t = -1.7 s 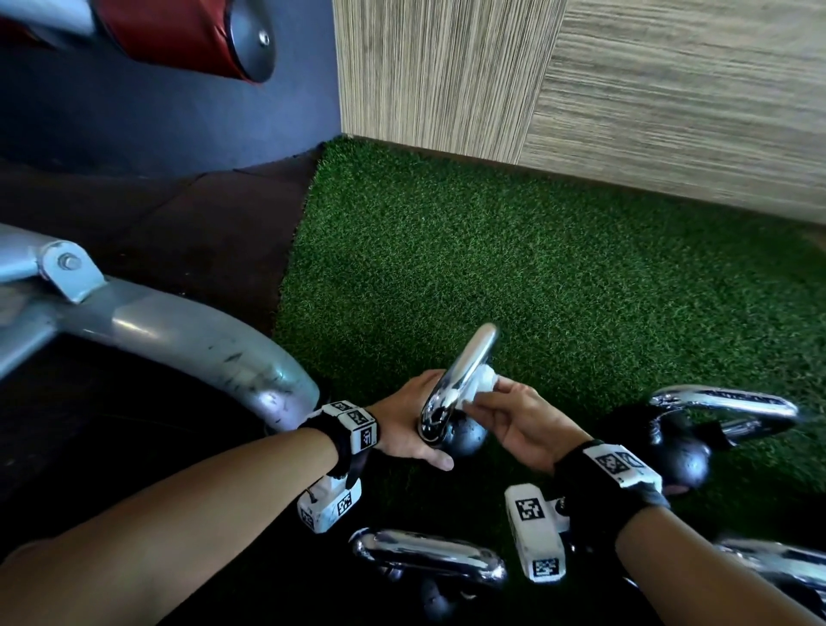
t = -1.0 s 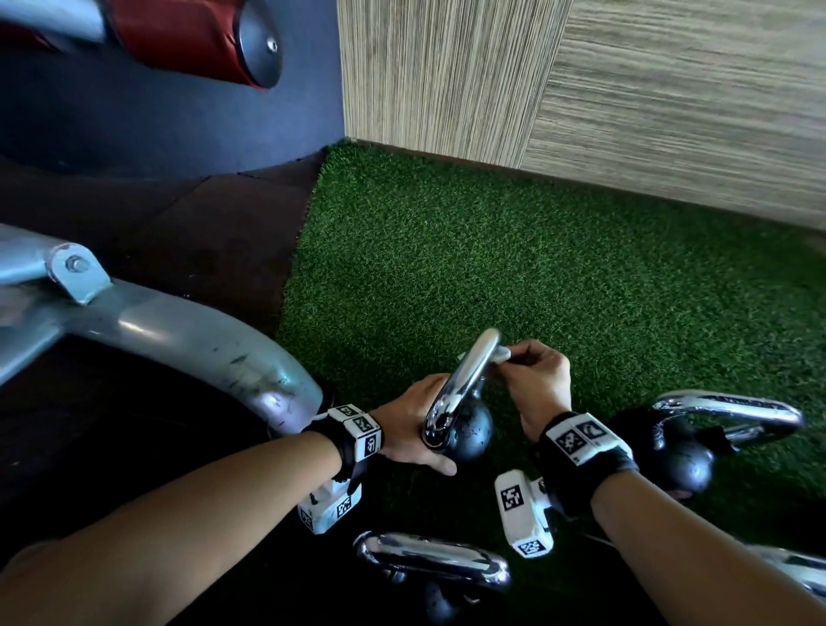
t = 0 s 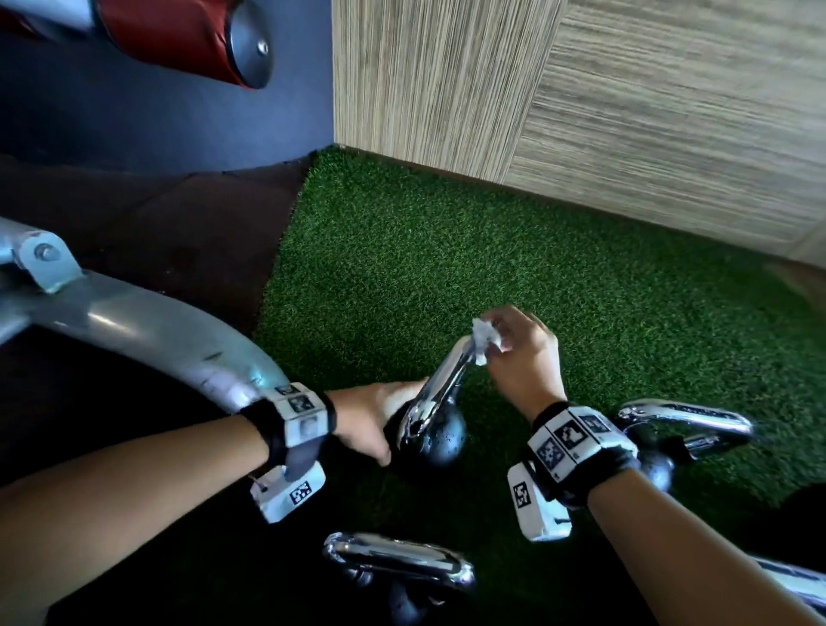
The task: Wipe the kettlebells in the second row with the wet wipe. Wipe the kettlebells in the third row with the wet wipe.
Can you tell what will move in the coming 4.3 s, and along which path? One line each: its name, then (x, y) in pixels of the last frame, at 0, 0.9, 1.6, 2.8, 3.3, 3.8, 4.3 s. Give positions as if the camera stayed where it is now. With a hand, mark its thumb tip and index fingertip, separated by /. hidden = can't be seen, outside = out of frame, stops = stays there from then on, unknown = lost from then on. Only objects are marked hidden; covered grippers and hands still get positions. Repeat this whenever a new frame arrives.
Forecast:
white wet wipe: (485, 338) (485, 375) outside (825, 423) (727, 405) (717, 428) (724, 417)
black kettlebell with chrome handle: (435, 413) (424, 411) (407, 399) stops
left hand: (391, 466)/(430, 375) (379, 378)/(388, 363) (570, 432)/(565, 404) (578, 431)/(584, 421) (639, 485)/(576, 443) (638, 473)/(609, 448) (640, 472)/(595, 420)
right hand: (484, 338)/(483, 322) (490, 376)/(481, 365) (803, 441)/(813, 468) outside (736, 412)/(721, 386) (721, 438)/(715, 420) (733, 421)/(730, 403)

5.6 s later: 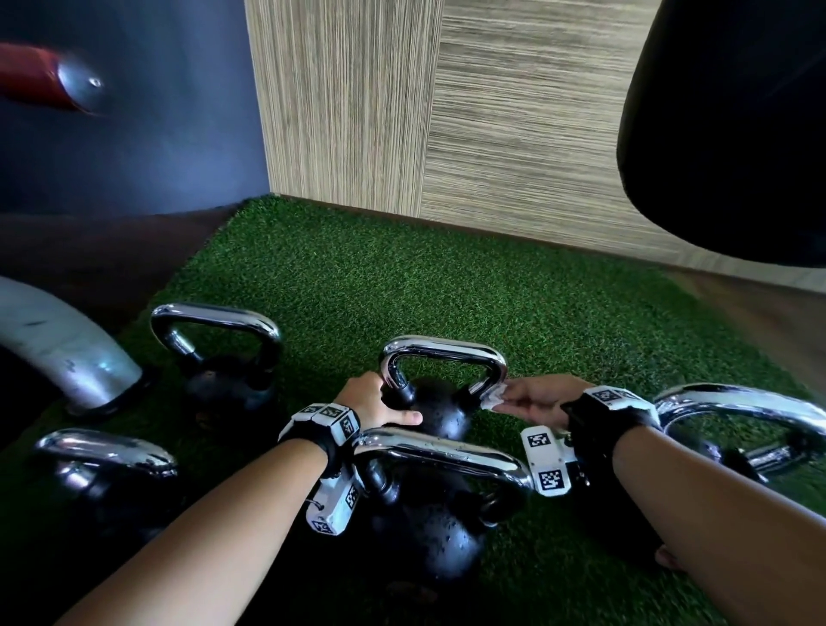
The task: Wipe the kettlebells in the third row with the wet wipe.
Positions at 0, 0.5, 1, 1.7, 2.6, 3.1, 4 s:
white wet wipe: (493, 396) (494, 350) (440, 292) (441, 337) (388, 380) (395, 380) (433, 344)
left hand: (421, 415)/(385, 394) (391, 317)/(390, 314) (432, 277)/(443, 289) (441, 330)/(440, 345) (383, 378)/(394, 372) (412, 362)/(383, 388) (434, 347)/(430, 351)
right hand: (508, 404)/(495, 395) (509, 349)/(498, 343) (447, 281)/(458, 270) (459, 405)/(470, 393) (464, 405)/(473, 403) (499, 419)/(491, 425) (450, 413)/(445, 391)

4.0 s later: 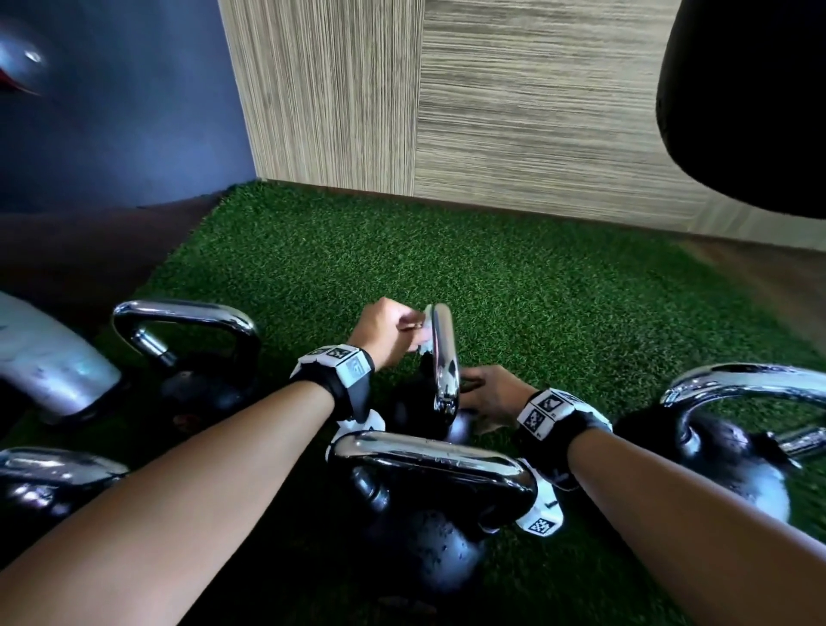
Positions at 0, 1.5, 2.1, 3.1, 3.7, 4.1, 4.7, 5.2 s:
white wet wipe: (426, 330) (426, 417) (405, 282) (471, 344) (455, 322) (446, 311) (423, 327) (429, 354)
black kettlebell with chrome handle: (436, 383) (440, 383) (436, 383) (443, 384) (436, 384) (430, 377) (420, 372) (422, 375)
left hand: (427, 334)/(423, 338) (426, 429)/(425, 416) (408, 277)/(393, 277) (446, 445)/(435, 368) (436, 432)/(434, 374) (435, 425)/(433, 404) (428, 404)/(402, 406) (431, 416)/(424, 405)
right hand: (447, 404)/(442, 380) (448, 403)/(441, 383) (437, 306)/(428, 276) (466, 352)/(475, 342) (448, 330)/(452, 322) (448, 320)/(447, 310) (425, 339)/(428, 324) (423, 371)/(410, 363)

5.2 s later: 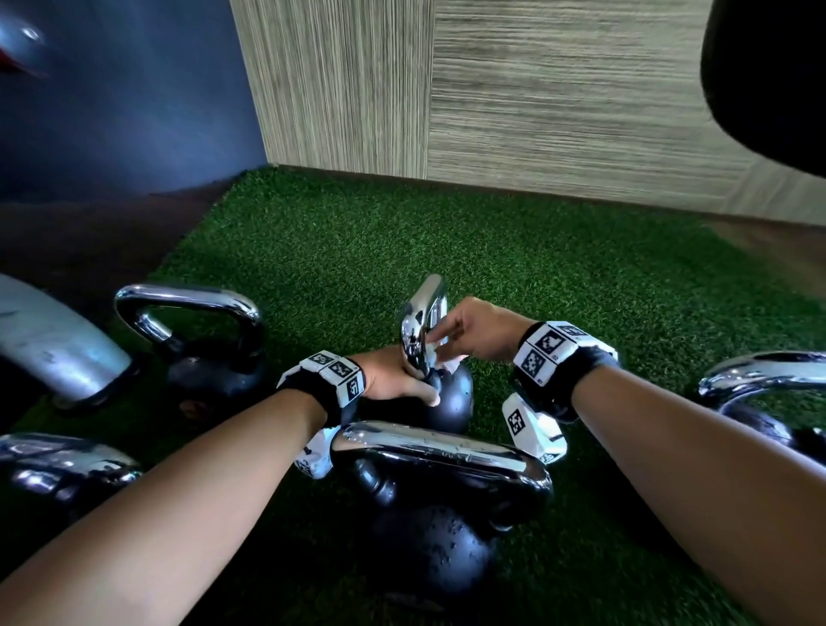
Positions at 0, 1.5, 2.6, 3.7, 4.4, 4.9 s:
white wet wipe: (439, 341) (466, 301) (464, 285) (497, 326) (452, 447) (506, 476)
black kettlebell with chrome handle: (431, 363) (439, 362) (441, 372) (435, 375) (427, 397) (427, 397)
left hand: (441, 406)/(434, 394) (434, 411)/(436, 401) (402, 369)/(411, 357) (401, 319)/(415, 300) (401, 570)/(415, 451) (399, 575)/(412, 445)
right hand: (432, 359)/(419, 350) (453, 311)/(464, 308) (472, 295)/(449, 279) (498, 343)/(500, 329) (442, 452)/(435, 415) (512, 434)/(495, 425)

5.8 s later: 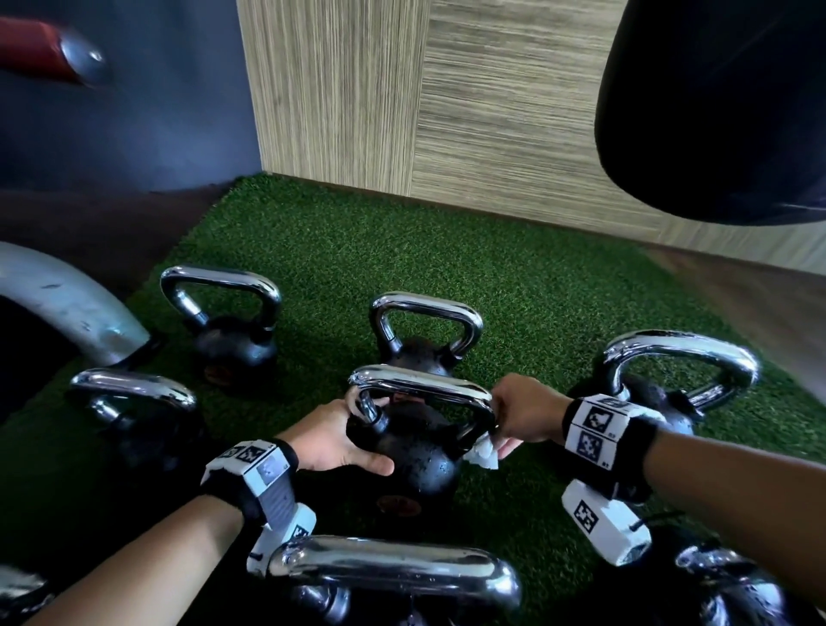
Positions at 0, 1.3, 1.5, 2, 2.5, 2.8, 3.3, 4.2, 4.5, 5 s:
white wet wipe: (481, 452) (430, 385) (421, 381) (351, 369) (345, 409) (349, 400) (381, 366) (396, 367) (398, 352) (404, 365)
larger black kettlebell with chrome handle: (417, 439) (413, 448) (414, 443) (414, 440) (411, 438) (410, 438) (407, 424) stops
left hand: (389, 470)/(390, 400) (443, 372)/(437, 373) (432, 369)/(403, 381) (349, 361)/(327, 394) (342, 411)/(353, 414) (371, 415)/(343, 426) (406, 382)/(356, 387) (399, 370)/(393, 350) (401, 341)/(399, 338) (397, 366)/(395, 358)
right hand: (500, 452)/(489, 443) (502, 468)/(482, 436) (465, 467)/(463, 453) (458, 459)/(466, 448) (460, 458)/(470, 450) (476, 469)/(482, 451) (470, 487)/(461, 482) (405, 428)/(404, 413) (403, 428)/(404, 414) (410, 429)/(405, 410)

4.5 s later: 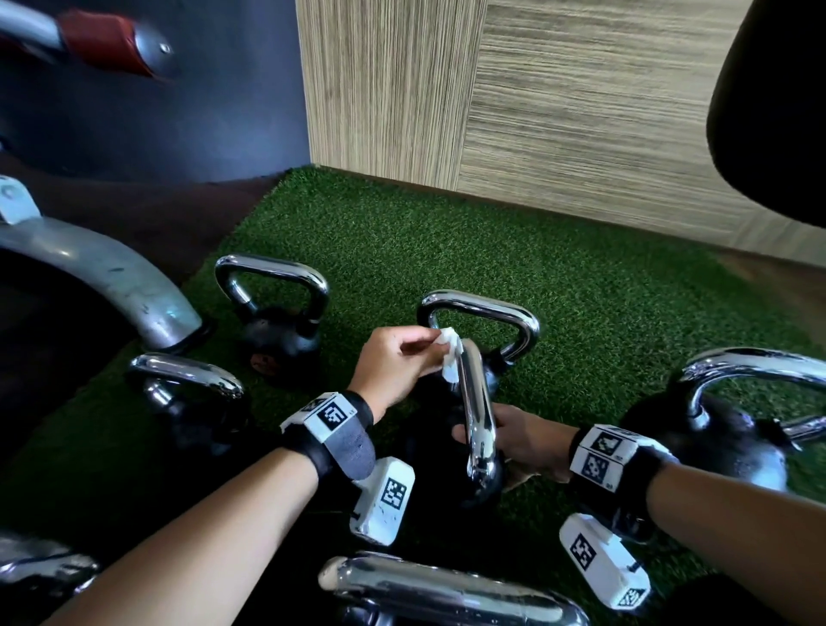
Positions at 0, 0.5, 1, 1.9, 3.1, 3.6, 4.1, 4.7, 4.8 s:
white wet wipe: (449, 354) (457, 369) (460, 469) (438, 348) (502, 375) (487, 373) (480, 357) (478, 325) (469, 337)
larger black kettlebell with chrome handle: (462, 435) (460, 436) (464, 435) (459, 435) (471, 439) (461, 429) (455, 422) (449, 416) (445, 415)
left hand: (454, 343)/(450, 339) (449, 369)/(447, 361) (456, 465)/(459, 449) (432, 343)/(425, 321) (487, 520)/(442, 375) (473, 496)/(455, 374) (459, 487)/(454, 383) (453, 476)/(455, 396) (450, 472)/(450, 402)
right hand: (451, 436)/(450, 419) (458, 436)/(452, 415) (457, 433)/(450, 416) (489, 347)/(489, 326) (503, 381)/(507, 365) (459, 374)/(463, 380) (470, 368)/(468, 366) (473, 334)/(469, 331) (464, 346)/(460, 337)

